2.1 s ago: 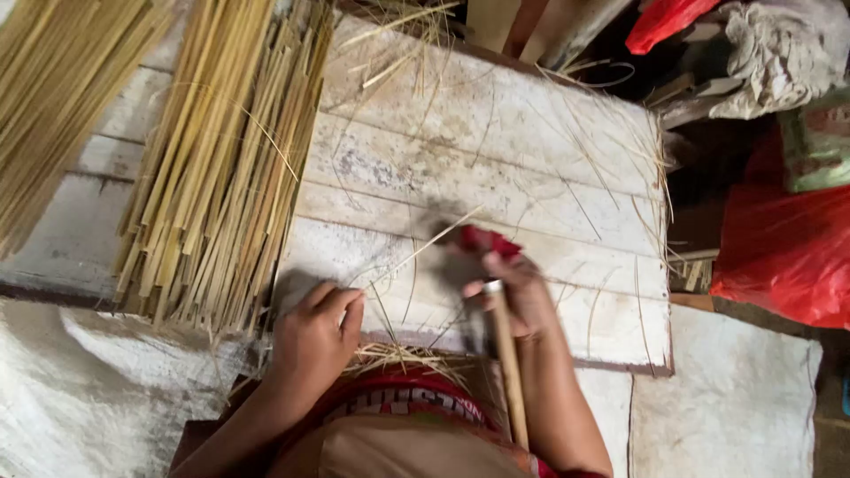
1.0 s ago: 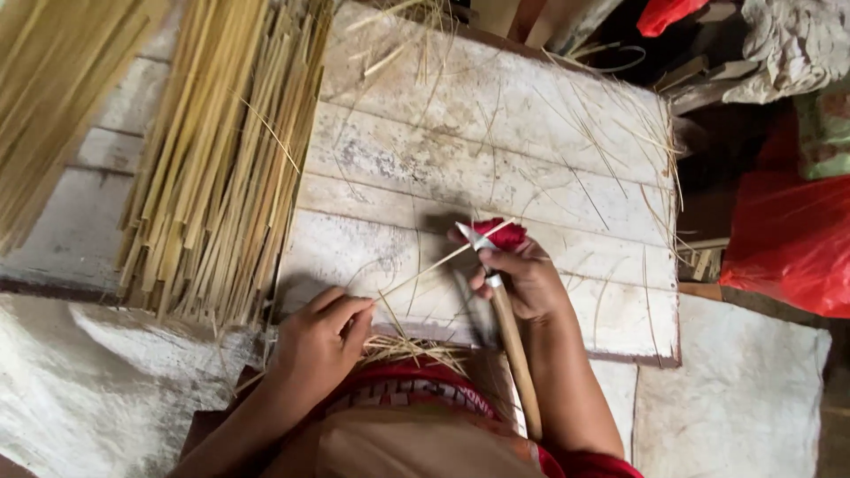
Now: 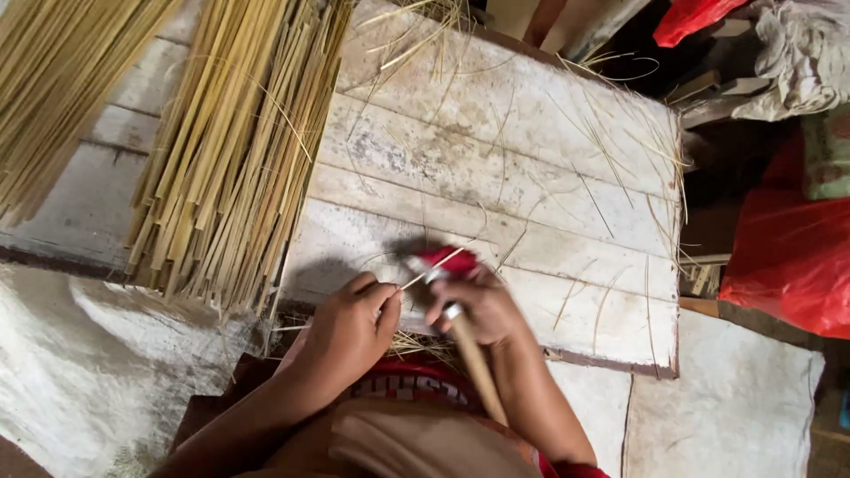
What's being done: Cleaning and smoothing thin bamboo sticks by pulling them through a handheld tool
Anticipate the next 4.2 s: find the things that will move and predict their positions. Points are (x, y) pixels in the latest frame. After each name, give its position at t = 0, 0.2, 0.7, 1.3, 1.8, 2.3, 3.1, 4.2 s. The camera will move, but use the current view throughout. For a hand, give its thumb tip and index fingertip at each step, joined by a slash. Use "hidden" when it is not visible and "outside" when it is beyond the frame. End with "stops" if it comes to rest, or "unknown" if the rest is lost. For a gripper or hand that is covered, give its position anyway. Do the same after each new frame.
wooden-handled knife: (465, 341) (495, 335) (483, 329) (350, 189) (377, 188) (473, 277) (563, 338) (557, 332)
left hand: (396, 298)/(393, 298) (397, 297)/(395, 295) (418, 305)/(409, 278) (83, 145)/(81, 154) (128, 113)/(109, 98) (228, 89)/(233, 91) (303, 232)/(305, 233) (421, 294)/(432, 280)
right hand: (434, 290)/(413, 250) (468, 269)/(459, 237) (449, 261)/(444, 256) (241, 70)/(221, 43) (302, 79)/(287, 52) (441, 189)/(429, 169) (569, 258)/(563, 235) (561, 237)/(551, 230)

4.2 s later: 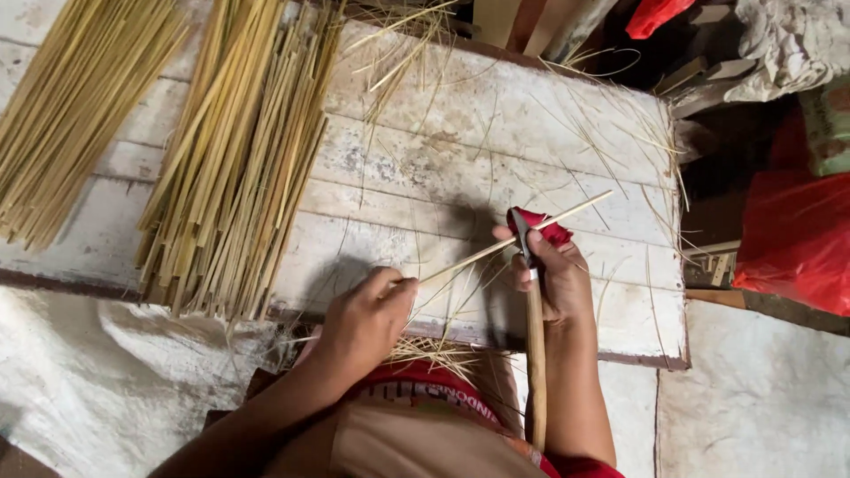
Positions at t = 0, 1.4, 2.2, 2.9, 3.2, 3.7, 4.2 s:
wooden-handled knife: (535, 325) (575, 295) (452, 348) (486, 332) (565, 299) (591, 284) (555, 290)
thin bamboo stick: (502, 244) (455, 257) (442, 238) (438, 257) (440, 242) (448, 249) (433, 255)
left hand: (403, 300)/(413, 286) (377, 320)/(378, 310) (381, 304)/(392, 286) (378, 316)/(388, 322) (366, 314)/(372, 304) (365, 318)/(372, 306) (354, 318)/(360, 306)
right hand: (529, 233)/(520, 227) (563, 188)/(549, 177) (415, 293)/(412, 301) (441, 263)/(434, 247) (562, 188)/(541, 164) (598, 181)/(582, 155) (530, 191)/(515, 180)

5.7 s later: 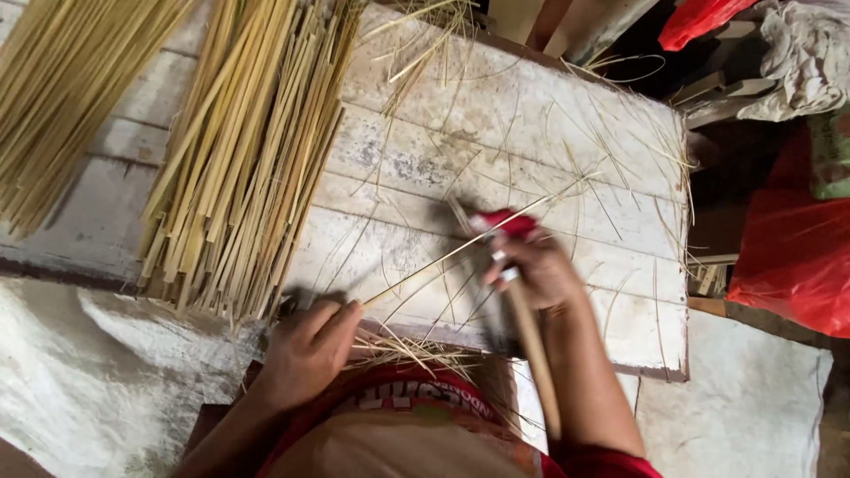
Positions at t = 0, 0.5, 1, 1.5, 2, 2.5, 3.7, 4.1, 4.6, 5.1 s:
wooden-handled knife: (525, 321) (497, 330) (480, 357) (531, 337) (531, 342) (547, 336) (479, 361) (489, 365) (459, 356) (485, 348)
thin bamboo stick: (445, 258) (375, 311) (384, 319) (360, 89) (360, 221) (454, 255) (419, 297) (417, 298) (416, 289) (410, 295)
left hand: (357, 317)/(358, 306) (390, 305)/(391, 302) (400, 310)/(404, 310) (357, 149)/(405, 142) (343, 226)/(362, 212) (376, 313)/(372, 261) (400, 321)/(409, 308) (400, 318)/(404, 322) (391, 317)/(403, 305) (390, 325)/(398, 304)
right hand: (494, 240)/(477, 222) (468, 248)/(455, 228) (435, 281)/(420, 275) (526, 256)/(513, 234) (565, 237)/(502, 233) (541, 250)/(524, 236) (445, 290)/(421, 274) (470, 260)/(447, 259) (423, 307)/(405, 288) (447, 281)/(430, 268)

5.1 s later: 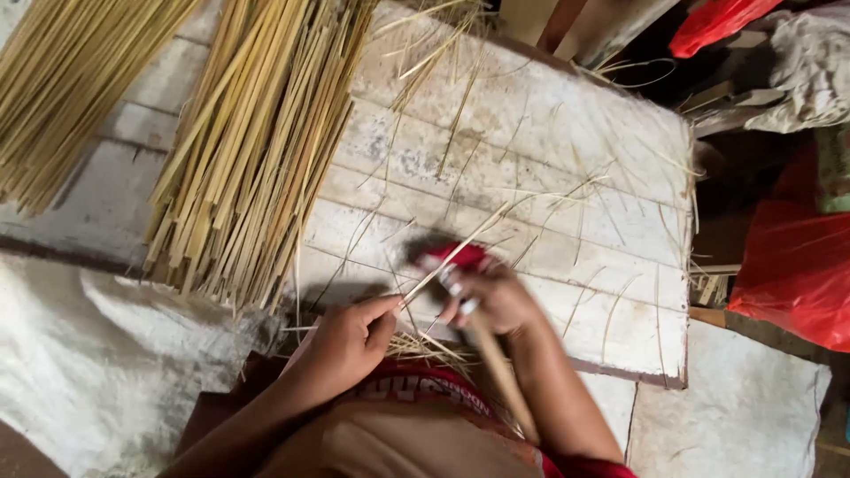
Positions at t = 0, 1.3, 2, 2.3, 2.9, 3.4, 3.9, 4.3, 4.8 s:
wooden-handled knife: (487, 345) (489, 356) (490, 340) (464, 350) (519, 324) (480, 346) (549, 318) (508, 334) (495, 334)
thin bamboo stick: (414, 291) (414, 299) (380, 320) (380, 315) (385, 301) (415, 278) (441, 261) (418, 278) (381, 304)
left hand: (393, 319)/(402, 299) (394, 324)/(404, 308) (393, 320)/(401, 311) (393, 315)/(401, 308) (388, 311)/(389, 308) (385, 310)/(389, 304) (373, 312)/(379, 307) (360, 315)/(365, 308) (384, 313)/(389, 304)
right hand: (451, 278)/(435, 265) (457, 288)/(448, 243) (462, 269)/(450, 255) (424, 300)/(411, 279) (505, 244)/(487, 211) (449, 288)/(429, 258) (544, 224)/(531, 213) (478, 263)/(468, 248) (467, 264)/(449, 245)

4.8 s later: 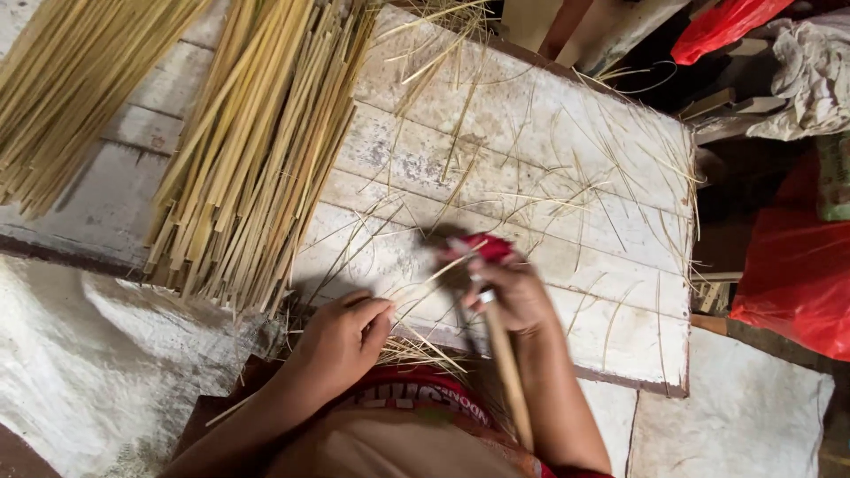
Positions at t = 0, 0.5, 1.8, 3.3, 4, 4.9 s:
wooden-handled knife: (499, 340) (531, 331) (369, 189) (595, 302) (545, 344) (601, 318)
thin bamboo stick: hidden hidden hidden (475, 249) (485, 251) (472, 271)
left hand: (388, 316)/(393, 307) (376, 317)/(381, 305) (116, 143)/(92, 141) (386, 309)/(387, 308) (406, 313)/(414, 294) (386, 336)/(403, 327)
right hand: (472, 269)/(455, 249) (520, 248)/(509, 226) (279, 70)/(263, 45) (616, 199)/(601, 177) (529, 257)/(528, 212) (593, 220)/(587, 198)

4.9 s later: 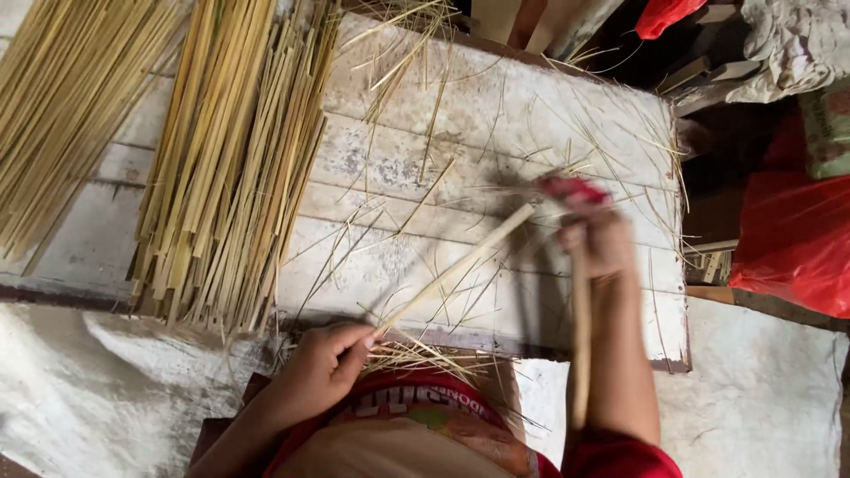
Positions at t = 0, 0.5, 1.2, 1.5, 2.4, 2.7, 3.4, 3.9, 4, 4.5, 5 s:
wooden-handled knife: (582, 305) (550, 313) (550, 321) (520, 326) (469, 350) (518, 320) (485, 345) (485, 344) (521, 331) (474, 342) (482, 347)
thin bamboo stick: (449, 272) (451, 274) (444, 260) (452, 260) (442, 253) (441, 257) (442, 262) (442, 260) (436, 274) (372, 313) (376, 327)
left hand: (368, 346)/(386, 334) (375, 346)/(396, 324) (370, 329)/(378, 310) (374, 328)/(382, 307) (372, 324)/(381, 306) (368, 326)/(375, 309) (370, 327)/(374, 307) (365, 327)/(372, 306) (356, 339)/(361, 319) (384, 315)/(387, 311) (390, 321)/(388, 333)
right hand: (563, 208)/(555, 186) (525, 223)/(512, 215) (543, 220)/(531, 199) (479, 251)/(472, 238) (423, 283)/(404, 265) (486, 247)/(483, 204) (444, 266)/(424, 237) (445, 277)/(431, 257) (492, 245)/(473, 234) (442, 270)/(432, 246) (448, 279)/(433, 254)

